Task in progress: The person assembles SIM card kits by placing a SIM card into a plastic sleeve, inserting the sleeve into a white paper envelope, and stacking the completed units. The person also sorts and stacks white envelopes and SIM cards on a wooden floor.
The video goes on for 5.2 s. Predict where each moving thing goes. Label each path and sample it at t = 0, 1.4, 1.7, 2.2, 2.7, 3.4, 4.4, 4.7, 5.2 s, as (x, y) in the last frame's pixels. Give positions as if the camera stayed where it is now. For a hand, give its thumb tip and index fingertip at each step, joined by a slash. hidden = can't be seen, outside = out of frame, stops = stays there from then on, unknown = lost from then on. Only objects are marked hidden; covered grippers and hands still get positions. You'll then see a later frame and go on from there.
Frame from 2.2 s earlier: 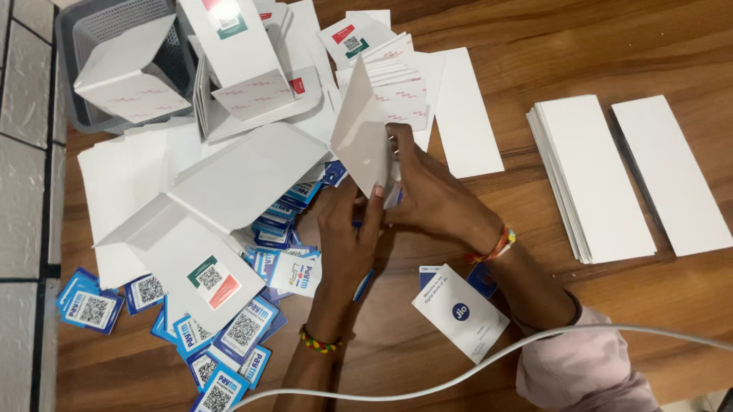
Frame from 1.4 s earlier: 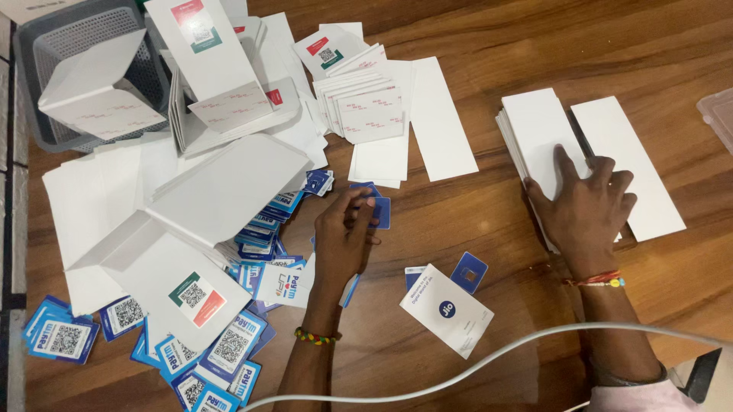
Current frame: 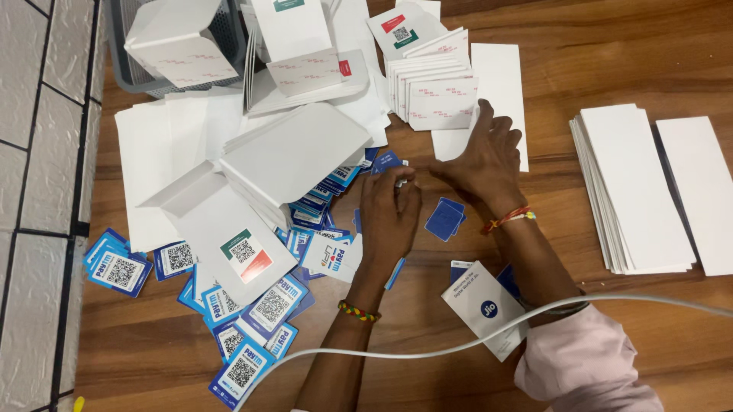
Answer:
thin bunch of long white cards: (495, 105) (532, 136) (616, 106) (631, 111) (635, 172) (634, 202) stops
stack of folded white stands: (293, 154) (293, 154) (293, 154) (293, 154) (293, 154) (293, 154) (300, 155) (317, 156) (387, 185)
left hand: (415, 186)/(410, 173) (419, 189)/(419, 184) (420, 187)/(420, 182) (422, 190)/(420, 183) (425, 189)/(420, 185) (417, 193)/(418, 185) (311, 205)/(240, 137) (332, 209)/(264, 148) (374, 198)/(340, 160)
right hand: (429, 174)/(485, 103) (517, 170)/(584, 111) (531, 158)/(624, 99) (527, 185)/(597, 143) (601, 219)/(678, 223) (554, 216)/(607, 166) (405, 207)/(407, 199) (406, 197)/(406, 193) (437, 183)/(436, 153)

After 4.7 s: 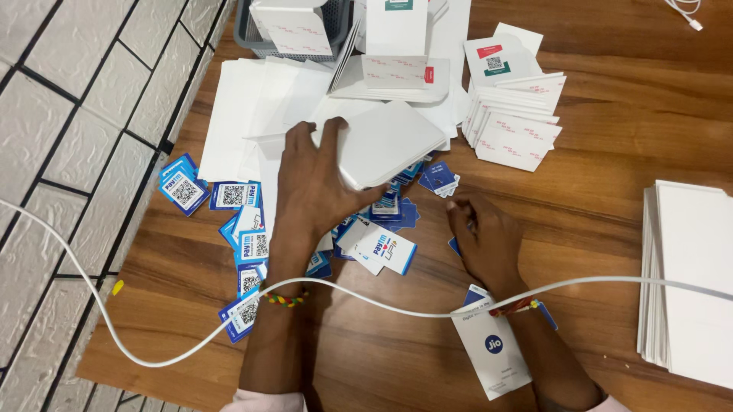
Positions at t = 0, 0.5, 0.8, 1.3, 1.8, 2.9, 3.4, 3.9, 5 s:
stack of folded white stands: (384, 143) (442, 188) (444, 187) (444, 187) (442, 188) (445, 187) (444, 188) (457, 191) (457, 191)
single white QR code stand: (270, 172) (270, 172) (314, 200) (309, 185) (365, 206) (376, 227) stops
bundle of long white cards: hidden (349, 124) (349, 124) (349, 124) (349, 124) (327, 136) (275, 72) (355, 132) (582, 279)
left hand: (381, 196)/(339, 122) (427, 196)/(405, 152) (324, 189)/(278, 140) (351, 170)/(301, 139) (394, 179)/(383, 152) (348, 185)/(294, 153) (315, 146)/(233, 107) (416, 205)/(396, 119) (555, 355)/(557, 227)
right hand: (453, 207)/(454, 203) (490, 201)/(496, 174) (490, 198)/(491, 171) (490, 193)/(491, 170) (486, 197)/(493, 169) (490, 190)/(490, 173) (489, 189)/(489, 171) (556, 179)/(562, 157) (558, 357)/(563, 236)

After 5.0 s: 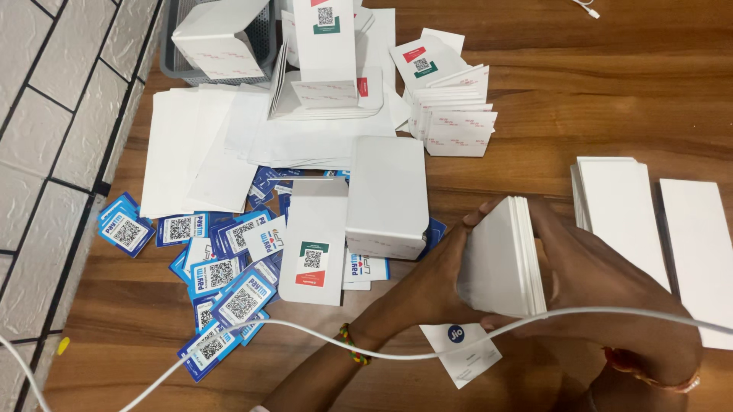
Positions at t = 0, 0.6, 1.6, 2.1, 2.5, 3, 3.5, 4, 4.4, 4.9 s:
bundle of long white cards: (504, 256) (479, 231) (638, 206) (629, 215) (623, 236) (624, 241) (614, 235) (600, 232) stops
bundle of long white cards: (197, 151) (197, 151) (197, 151) (197, 151) (197, 151) (197, 151) (197, 151) (197, 151) (188, 139) (191, 139)
left hand: (498, 333)/(486, 212) (474, 315)/(475, 236) (503, 287)/(504, 259) (505, 290)/(505, 266) (499, 293)/(500, 271) (499, 294)/(501, 272) (498, 295)/(499, 273) (278, 162)/(283, 164) (256, 174)/(199, 153) (234, 182)/(170, 167)
right hand: (492, 333)/(485, 220) (462, 312)/(461, 202) (601, 217)/(665, 215) (591, 226)/(661, 203) (566, 198)/(591, 149) (573, 186)/(608, 153) (572, 186)/(605, 143) (373, 194)/(376, 146) (366, 200)/(377, 171) (370, 198)/(381, 171)

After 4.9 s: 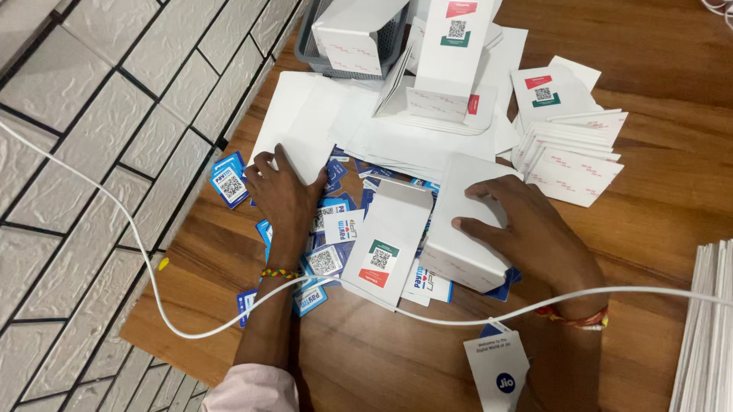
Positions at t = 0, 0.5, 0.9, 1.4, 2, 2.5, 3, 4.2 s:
stack of folded white stands: (470, 220) (471, 219) (472, 221) (473, 218) (489, 229) stops
bundle of long white cards: (300, 126) (290, 115) (288, 118) (283, 117) (391, 134) outside (709, 319) (643, 308)
left hand: (326, 173)/(277, 147) (309, 152)/(255, 135) (308, 153)/(256, 138) (307, 154)/(243, 131) (403, 206)/(416, 151) outside/(682, 267) (622, 395)/(631, 282) (584, 376)/(609, 273)
right hand: (456, 224)/(472, 199) (463, 223)/(478, 197) (469, 223)/(483, 194) (480, 219)/(497, 189) (534, 225)/(547, 124) (731, 328)/outside (601, 369)/(663, 279) (558, 345)/(621, 274)

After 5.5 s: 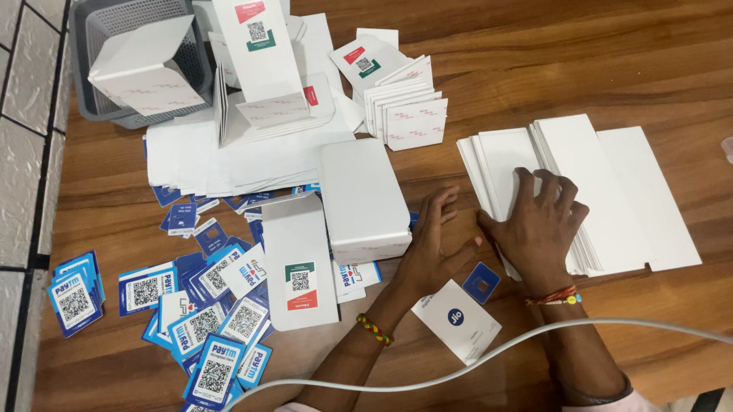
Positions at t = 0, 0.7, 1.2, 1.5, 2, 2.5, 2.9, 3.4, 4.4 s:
stack of folded white stands: (364, 199) (364, 199) (364, 199) (364, 199) (358, 208) (405, 191) (390, 155) (337, 164) (334, 162)
bundle of long white cards: (512, 189) (517, 213) stops
stack of QR stands with red-printed tape: (395, 97) (395, 97) (395, 97) (395, 97) (395, 97) (395, 97) (395, 97) (394, 95) (424, 135)
left hand: (479, 241)/(457, 185) (477, 247)/(470, 212) (494, 267)/(498, 253) (457, 228)/(449, 209) (350, 203)/(306, 206) (399, 191)/(333, 147) (418, 184)/(363, 153) (361, 179)/(314, 170) (350, 173)/(308, 170)
right hand: (479, 219)/(522, 172) (472, 254)/(475, 220) (404, 347)/(407, 298) (397, 294)/(415, 233) (391, 236)/(385, 242) (450, 254)/(440, 230) (418, 236)/(414, 201) (417, 147)/(423, 90) (418, 195)/(433, 167)

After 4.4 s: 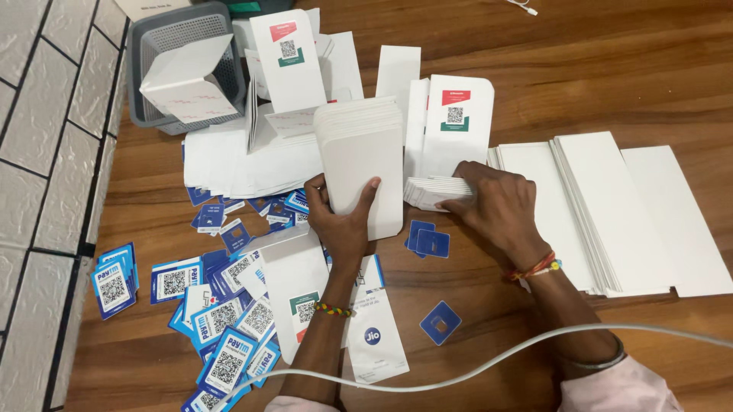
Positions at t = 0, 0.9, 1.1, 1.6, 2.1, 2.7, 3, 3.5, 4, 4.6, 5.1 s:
stack of folded white stands: (362, 169) (362, 194) (362, 194) (362, 194) (371, 172) (341, 151) (367, 154) (409, 162) (413, 154) (420, 155) (477, 116)
stack of QR stands with red-printed tape: (449, 147) (493, 287) (485, 280) (475, 220) (491, 193) (442, 212) (401, 216) (410, 204) (415, 187) (422, 183) (482, 127)
left hand: (376, 180)/(336, 176) (476, 304)/(496, 208) (500, 285)/(477, 200) (525, 252)/(389, 159) (400, 178)/(309, 140) (358, 168)/(358, 168) (354, 185)/(361, 169) (434, 210)/(400, 177) (442, 243)/(413, 189) (432, 261)/(414, 215) (448, 253)/(384, 168)
right hand: (441, 205)/(457, 178) (512, 321)/(526, 293) (501, 306)/(515, 283) (444, 305)/(469, 262) (514, 255)/(499, 218) (499, 257)/(501, 235) (483, 215)/(477, 197) (459, 202)/(464, 180) (381, 231)/(463, 161) (391, 222)/(475, 162) (433, 154)/(522, 106)

